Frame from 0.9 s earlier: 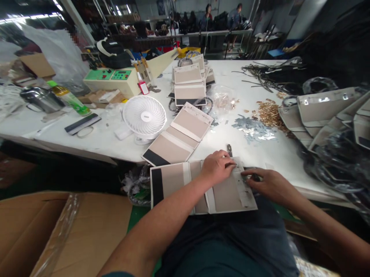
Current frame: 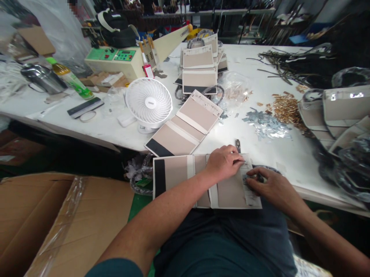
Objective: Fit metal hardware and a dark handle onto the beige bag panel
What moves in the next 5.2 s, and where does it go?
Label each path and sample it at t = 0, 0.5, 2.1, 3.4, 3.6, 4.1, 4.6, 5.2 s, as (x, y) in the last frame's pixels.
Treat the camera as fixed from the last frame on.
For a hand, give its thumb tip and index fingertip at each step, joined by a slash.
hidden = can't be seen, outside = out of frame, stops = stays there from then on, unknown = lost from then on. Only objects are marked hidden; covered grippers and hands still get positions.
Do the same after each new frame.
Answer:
beige bag panel with dark handle: (205, 182) (205, 183) (209, 187) (210, 189) (209, 189) (209, 190) (209, 188) (207, 183)
dark-handled hand tool: (260, 178) (275, 176) (261, 153) (250, 147) (258, 149) (255, 148) (272, 155) (245, 158)
left hand: (243, 162)/(242, 162) (242, 162)/(241, 161) (239, 161)/(230, 159) (237, 160)/(231, 160) (238, 160)/(230, 160) (238, 159)/(230, 161) (237, 159)/(230, 159) (250, 192)/(243, 166)
right hand: (248, 178)/(248, 177) (256, 173)/(259, 175) (268, 131)/(264, 148) (237, 140)/(243, 156) (256, 132)/(260, 148) (254, 134)/(258, 151) (259, 143)/(264, 161) (240, 165)/(238, 159)

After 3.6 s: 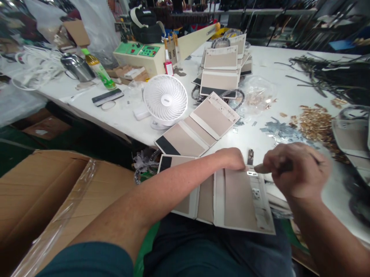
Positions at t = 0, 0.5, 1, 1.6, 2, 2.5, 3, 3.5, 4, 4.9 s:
beige bag panel with dark handle: (213, 196) (212, 197) (213, 195) (212, 190) stops
dark-handled hand tool: (277, 167) (274, 165) (294, 177) (258, 172) (258, 172) (257, 173) (316, 183) (291, 189) (276, 182) (311, 195)
left hand: (249, 172)/(240, 170) (249, 171)/(240, 171) (248, 171)/(240, 169) (259, 211)/(255, 180) (245, 227)/(260, 200) (245, 229)/(261, 201) (247, 227)/(261, 199) (244, 227)/(259, 199) (244, 225)/(259, 199) (241, 227)/(257, 201)
right hand: (279, 148)/(280, 166) (275, 149)/(277, 168) (279, 160)/(282, 180) (251, 178)/(249, 171) (250, 179)/(250, 172) (251, 179)/(249, 172) (288, 179)/(284, 176) (320, 169)/(313, 182) (265, 169)/(265, 187) (311, 174)/(307, 198)

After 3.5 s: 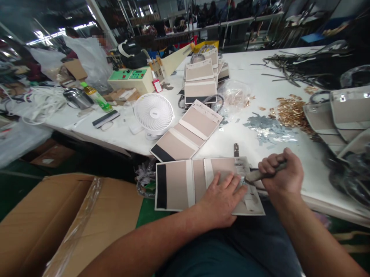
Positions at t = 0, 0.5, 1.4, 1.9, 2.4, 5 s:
beige bag panel with dark handle: (206, 185) (206, 185) (206, 185) (206, 184) (193, 195) (302, 263)
dark-handled hand tool: (266, 172) (249, 167) (263, 169) (298, 217) hidden (311, 200)
small silver metal plate: (243, 182) (243, 181) (243, 181) (243, 180) hidden (244, 226)
left hand: (236, 215)/(246, 186) (236, 213)/(245, 187) (235, 215)/(244, 188) (236, 215)/(244, 188) (231, 211)/(246, 196) (224, 239)/(237, 196)
right hand: (282, 150)/(283, 162) (238, 157)/(243, 173) (260, 152)/(262, 172) (284, 197)/(288, 217) (267, 217)/(252, 198) (281, 222)/(260, 203)

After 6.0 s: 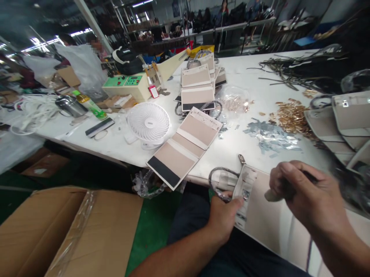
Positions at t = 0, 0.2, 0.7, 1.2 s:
beige bag panel with dark handle: (292, 231) (300, 226) (296, 224) (299, 226)
dark-handled hand tool: (289, 187) (278, 190) (273, 191) (261, 177)
right hand: (281, 166)/(283, 183) (288, 165)/(289, 186) (295, 172)/(293, 189) (248, 166)/(250, 184)

